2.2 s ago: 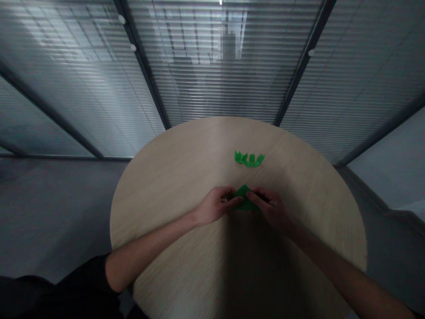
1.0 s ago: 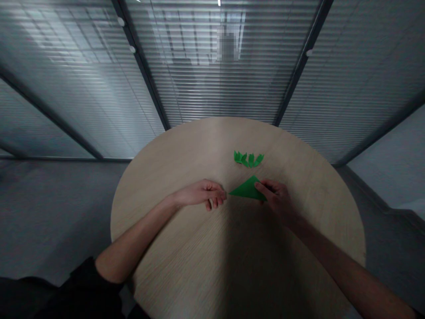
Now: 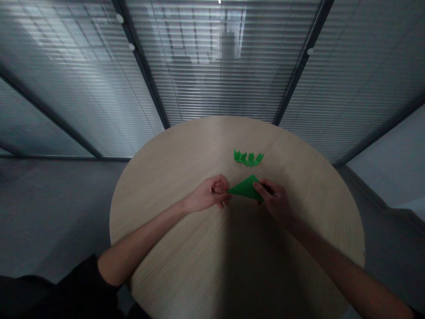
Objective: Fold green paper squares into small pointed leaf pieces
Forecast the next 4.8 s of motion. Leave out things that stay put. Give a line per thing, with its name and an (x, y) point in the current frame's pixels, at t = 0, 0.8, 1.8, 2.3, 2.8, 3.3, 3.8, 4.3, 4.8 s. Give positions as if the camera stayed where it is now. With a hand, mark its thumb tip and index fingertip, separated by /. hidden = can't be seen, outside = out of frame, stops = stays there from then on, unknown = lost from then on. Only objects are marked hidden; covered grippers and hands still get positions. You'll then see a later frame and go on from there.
green paper square: (249, 189) (249, 191) (249, 191) (248, 191) (248, 191) (243, 200) stops
left hand: (235, 198)/(226, 191) (236, 195)/(228, 195) (237, 195)/(227, 190) (237, 193)/(228, 192) (237, 193)/(227, 191) (242, 197)/(236, 201) stops
right hand: (253, 182)/(254, 192) (249, 185)/(250, 193) (250, 183)/(250, 195) (250, 185)/(251, 196) (250, 184)/(251, 197) (243, 193)/(245, 205) stops

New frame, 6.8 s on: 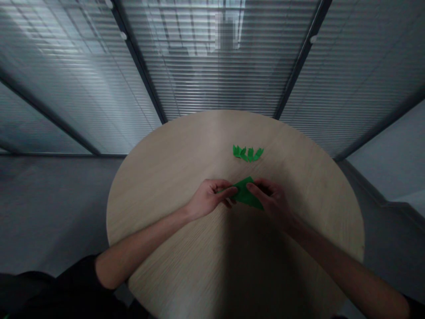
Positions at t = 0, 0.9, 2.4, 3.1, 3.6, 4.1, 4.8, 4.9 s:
green paper square: (247, 193) (249, 189) (250, 187) (249, 189) (249, 186) (246, 188) (238, 200) (238, 200)
left hand: (240, 190)/(238, 197) (240, 190)/(235, 196) (235, 183)/(231, 191) (236, 190)/(231, 196) (222, 178)/(225, 185) (232, 181)/(227, 195) (239, 189)/(233, 198) (239, 189)/(232, 199)
right hand: (247, 185)/(249, 193) (251, 180)/(253, 189) (253, 178)/(254, 186) (250, 181)/(252, 189) (253, 179)/(256, 186) (249, 180)/(253, 189) (238, 191)/(238, 197) (238, 190)/(237, 196)

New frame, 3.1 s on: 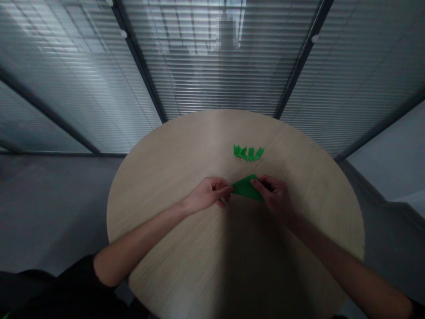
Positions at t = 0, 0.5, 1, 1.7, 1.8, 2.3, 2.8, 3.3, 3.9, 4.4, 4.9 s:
green paper square: (249, 188) (250, 185) (247, 187) (239, 199) (239, 199) (235, 194) (235, 196) (236, 193) (237, 194) (236, 193) (230, 189)
left hand: (237, 189)/(231, 195) (223, 178)/(225, 184) (233, 180)/(227, 194) (239, 188)/(234, 198) (239, 188)/(233, 198) (236, 185)/(232, 194) (236, 185)/(232, 193) (232, 186)/(230, 193) (233, 189)/(231, 195) (230, 190)/(230, 195) (226, 184)/(225, 190)
right hand: (250, 180)/(252, 188) (254, 178)/(256, 185) (250, 179)/(253, 188) (238, 190)/(238, 196) (238, 189)/(238, 195) (237, 192)/(239, 199) (236, 196)/(236, 200) (235, 199)/(239, 206) (234, 206)/(240, 213) (232, 204)/(239, 211) (241, 194)/(248, 201)

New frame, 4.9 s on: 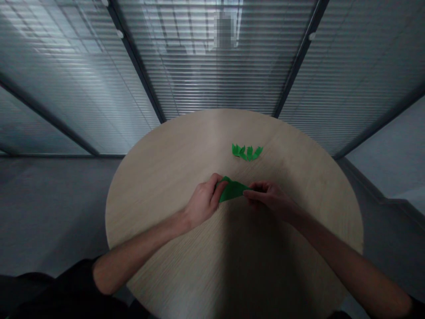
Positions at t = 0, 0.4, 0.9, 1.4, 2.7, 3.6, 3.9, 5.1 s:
green paper square: (230, 189) (229, 189) (232, 191) (233, 192) (240, 188) (240, 187) (241, 188) (250, 180)
left hand: (225, 184)/(224, 190) (225, 181)/(222, 189) (228, 181)/(225, 189) (231, 182)/(228, 191) (239, 195)/(233, 203) (239, 193)/(231, 202) (243, 198)/(234, 204) (228, 184)/(224, 188)
right hand: (241, 194)/(248, 200) (245, 191)/(251, 197) (245, 183)/(242, 191) (237, 202)/(243, 205) (238, 196)/(244, 207) (238, 198)/(245, 208) (238, 200)/(245, 208) (246, 188)/(253, 198)

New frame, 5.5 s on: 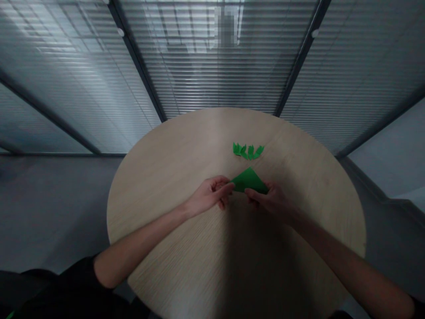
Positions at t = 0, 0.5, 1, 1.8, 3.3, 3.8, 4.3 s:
green paper square: (249, 182) (240, 189) (241, 191) (233, 184) (248, 181) (233, 176) (234, 179)
left hand: (238, 185)/(233, 190) (238, 205)/(234, 204) (237, 207)/(235, 205) (229, 195)/(224, 199) (226, 177)/(226, 183) (228, 182)/(223, 187) (228, 183)/(222, 187)
right hand: (243, 190)/(250, 199) (238, 201)/(244, 207) (242, 205)/(245, 208) (257, 196)/(259, 195) (248, 192)/(254, 195) (248, 188)/(252, 192) (251, 181)/(251, 194)

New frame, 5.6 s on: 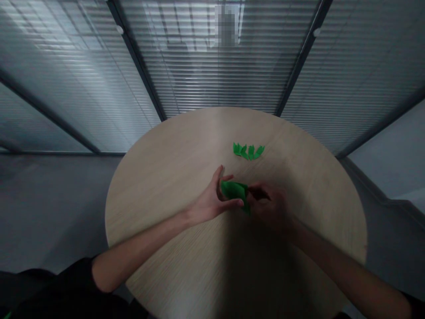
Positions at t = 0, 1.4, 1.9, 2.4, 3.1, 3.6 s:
green paper square: (236, 192) (241, 186) (237, 194) (245, 192) (238, 201) (236, 200)
left hand: (244, 203)/(222, 164) (231, 183)/(233, 180) (235, 190)/(229, 187) (241, 197)/(236, 189) (238, 191)/(237, 194) (238, 189)/(235, 194)
right hand: (243, 193)/(245, 194) (252, 183)/(249, 178) (247, 188)/(245, 182) (239, 195)/(238, 188) (241, 192)/(242, 193) (240, 195)/(239, 193)

